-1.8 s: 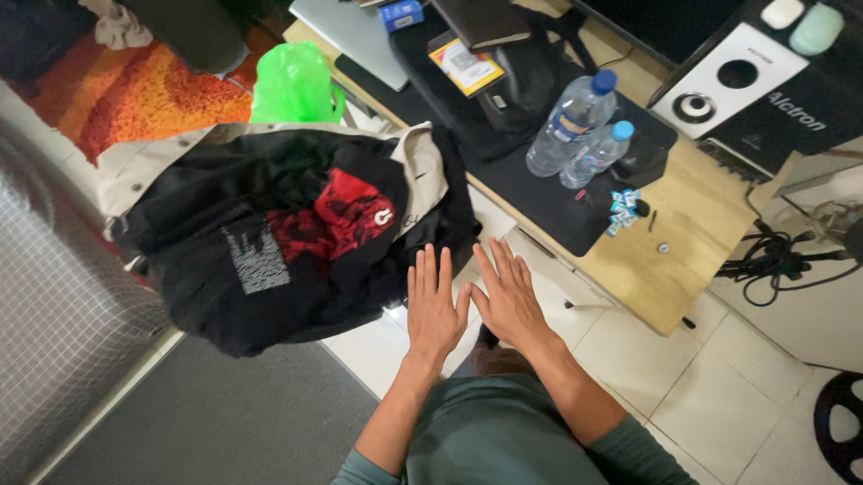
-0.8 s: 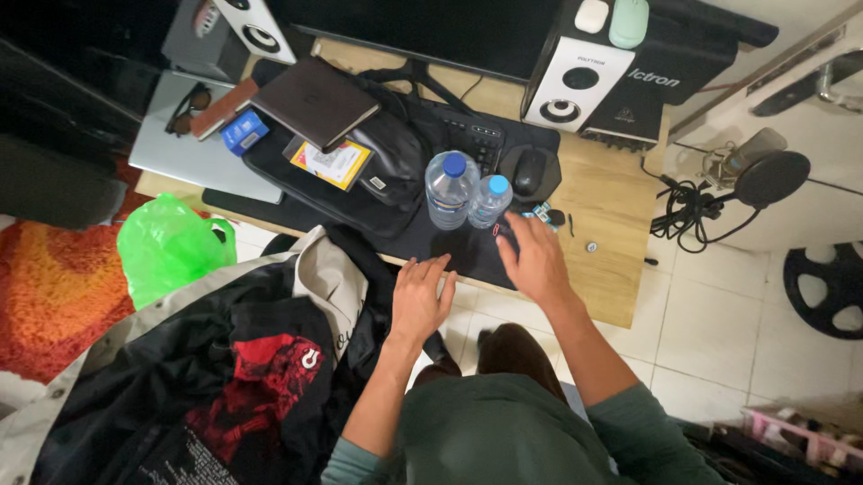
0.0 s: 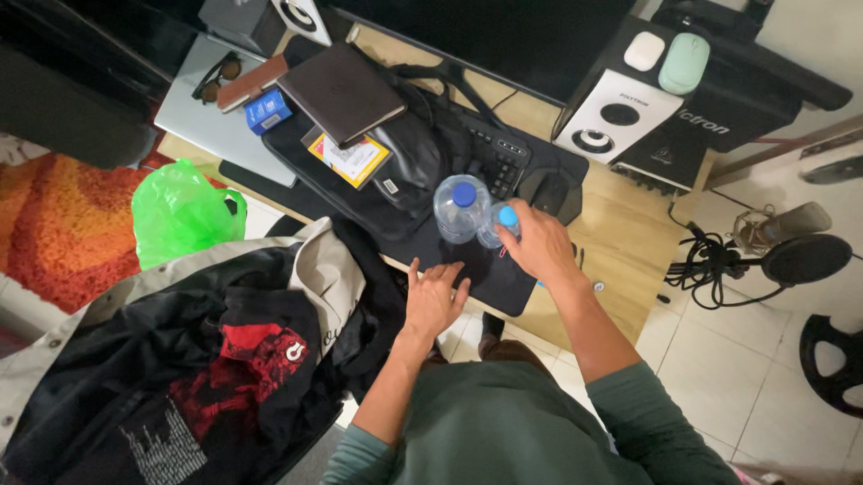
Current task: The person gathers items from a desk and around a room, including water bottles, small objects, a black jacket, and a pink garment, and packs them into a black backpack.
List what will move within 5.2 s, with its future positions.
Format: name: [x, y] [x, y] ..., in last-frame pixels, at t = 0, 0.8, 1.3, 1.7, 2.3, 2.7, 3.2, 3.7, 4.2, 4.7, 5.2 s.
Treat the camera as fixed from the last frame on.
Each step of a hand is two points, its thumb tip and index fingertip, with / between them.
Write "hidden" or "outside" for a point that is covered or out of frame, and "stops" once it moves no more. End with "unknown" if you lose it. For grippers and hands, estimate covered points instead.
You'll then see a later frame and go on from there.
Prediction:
small water bottle with light blue cap: [499, 225] [499, 241] [482, 279] [483, 299] [555, 371] outside outside outside outside outside outside
left hand: [465, 280]/[459, 263] [487, 284]/[463, 239] [486, 313]/[452, 248] [474, 334]/[468, 276] [572, 421]/[592, 365] outside outside outside outside outside outside
right hand: [496, 226]/[507, 202] [503, 249]/[513, 227] [471, 294]/[489, 267] [452, 319]/[468, 283] [598, 429]/[622, 403] outside outside outside outside outside outside

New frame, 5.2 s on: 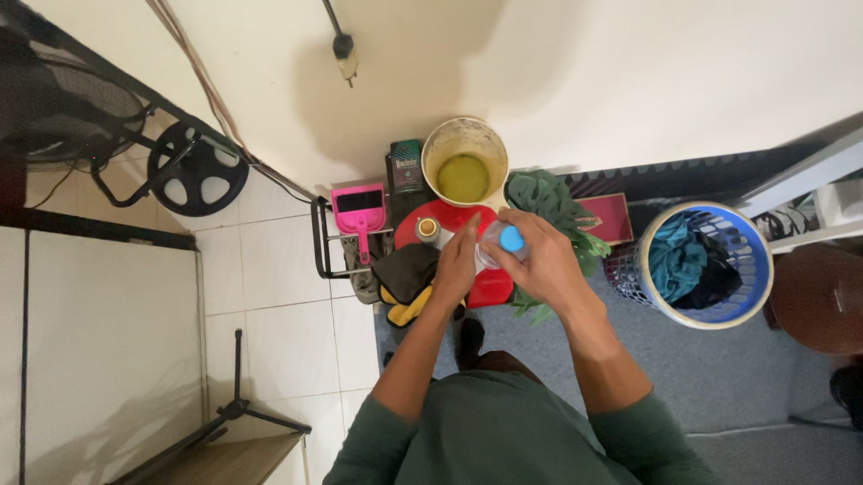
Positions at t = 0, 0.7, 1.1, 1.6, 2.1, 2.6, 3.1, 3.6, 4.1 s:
small water bottle with light blue cap: [500, 245] [482, 226] [480, 223] [491, 220] stops
left hand: [470, 229]/[480, 215] [475, 289]/[478, 277] [472, 297]/[477, 285] [403, 338]/[403, 325] outside outside outside outside outside
right hand: [486, 248]/[502, 214] [459, 231]/[473, 203] [462, 234]/[479, 195] [391, 289]/[390, 284] outside outside outside outside outside

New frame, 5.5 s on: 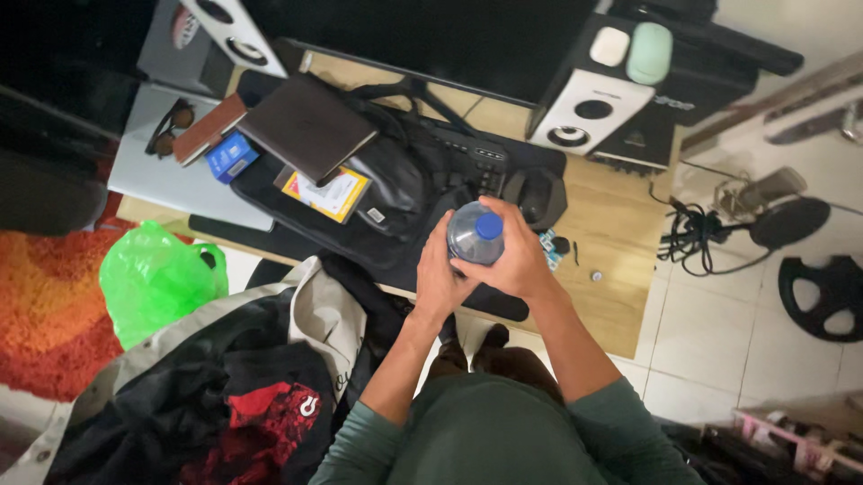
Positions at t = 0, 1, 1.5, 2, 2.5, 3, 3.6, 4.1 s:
large water bottle with dark blue cap: [476, 234] outside outside outside outside outside outside outside
left hand: [481, 266]/[447, 213] outside outside outside outside outside outside outside
right hand: [457, 262]/[485, 199] outside outside outside outside outside outside outside

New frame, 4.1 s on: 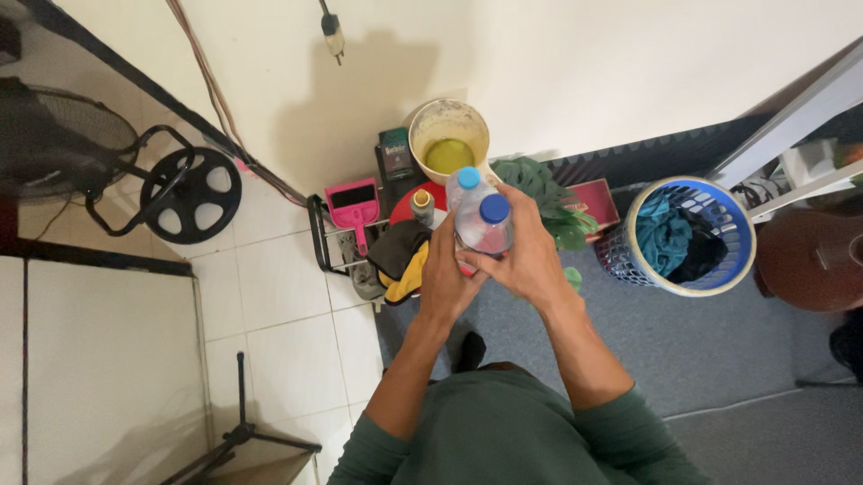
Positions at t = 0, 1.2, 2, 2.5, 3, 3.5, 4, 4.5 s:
large water bottle with dark blue cap: [483, 224] [428, 251] hidden hidden hidden hidden hidden hidden
left hand: [496, 263]/[453, 209] [317, 339]/[278, 315] outside outside outside outside outside outside
right hand: [460, 255]/[502, 181] [371, 308]/[379, 297] outside outside outside outside outside outside

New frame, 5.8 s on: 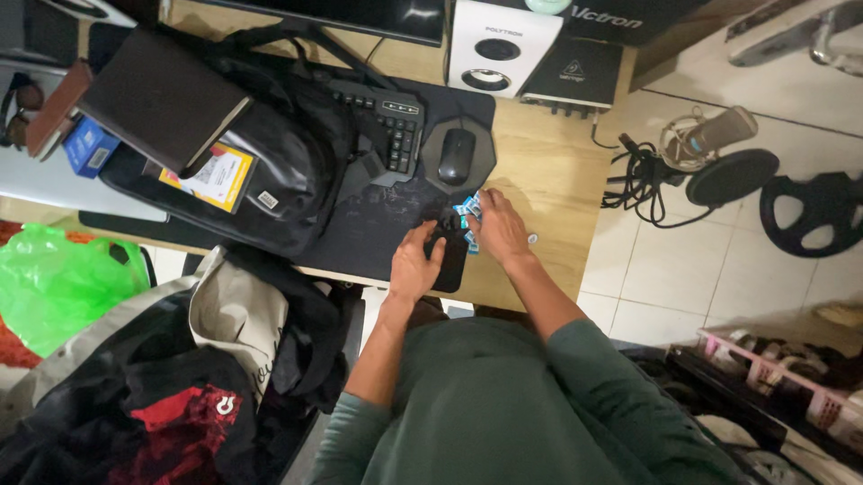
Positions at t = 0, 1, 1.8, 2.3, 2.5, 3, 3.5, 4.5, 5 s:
bunch of small blue and white packets: [469, 220] [467, 226] [449, 226] [442, 229] [443, 231] [428, 239] [425, 242] [437, 235] [457, 235]
left hand: [441, 241]/[433, 223] [435, 230]/[435, 221] [443, 203]/[470, 202] [430, 206]/[458, 202] [427, 208]/[454, 204] [412, 216]/[438, 213] [408, 219]/[434, 215] [415, 209]/[446, 211] [441, 209]/[470, 213]
right hand: [469, 218]/[481, 193] [472, 221]/[473, 213] [457, 239]/[447, 223] [457, 235]/[442, 224] [478, 221]/[465, 212] [468, 241]/[479, 217] [476, 236]/[474, 221] [490, 233]/[491, 223] [463, 237]/[464, 232]

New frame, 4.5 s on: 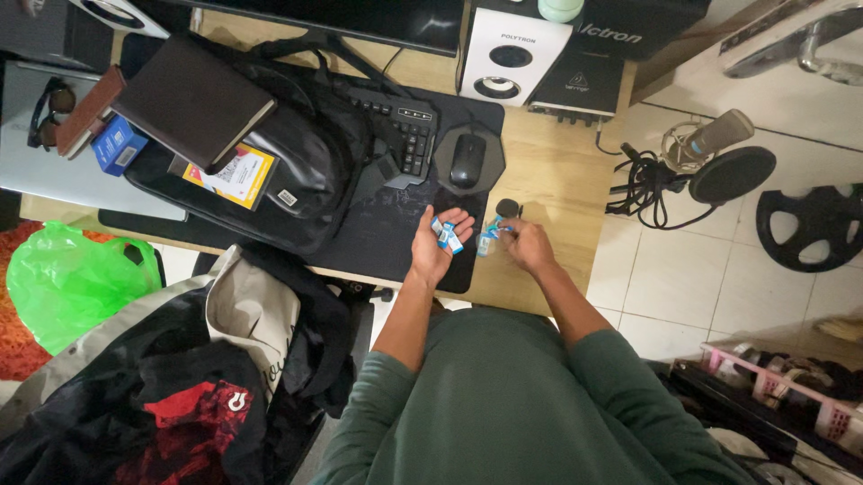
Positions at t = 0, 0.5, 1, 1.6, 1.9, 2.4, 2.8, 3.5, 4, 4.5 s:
bunch of small blue and white packets: [448, 236] [468, 235] [454, 244] [441, 252] [442, 251] [445, 250] [446, 251] [441, 254] [460, 232] [522, 210]
left hand: [428, 208]/[458, 210] [454, 207]/[482, 211] [441, 217]/[464, 220] [425, 227]/[447, 228] [426, 224]/[450, 225] [429, 223]/[453, 224] [432, 224]/[455, 227] [426, 227]/[449, 229] [437, 209]/[462, 205] [506, 196]/[524, 188]
right hand: [500, 233]/[501, 223] [477, 232]/[477, 228] [511, 227]/[510, 228] [496, 230]/[507, 226] [501, 236]/[507, 231] [486, 253]/[496, 234] [507, 240]/[513, 237] [487, 240]/[488, 239] [504, 216]/[496, 218] [541, 199]/[523, 196]

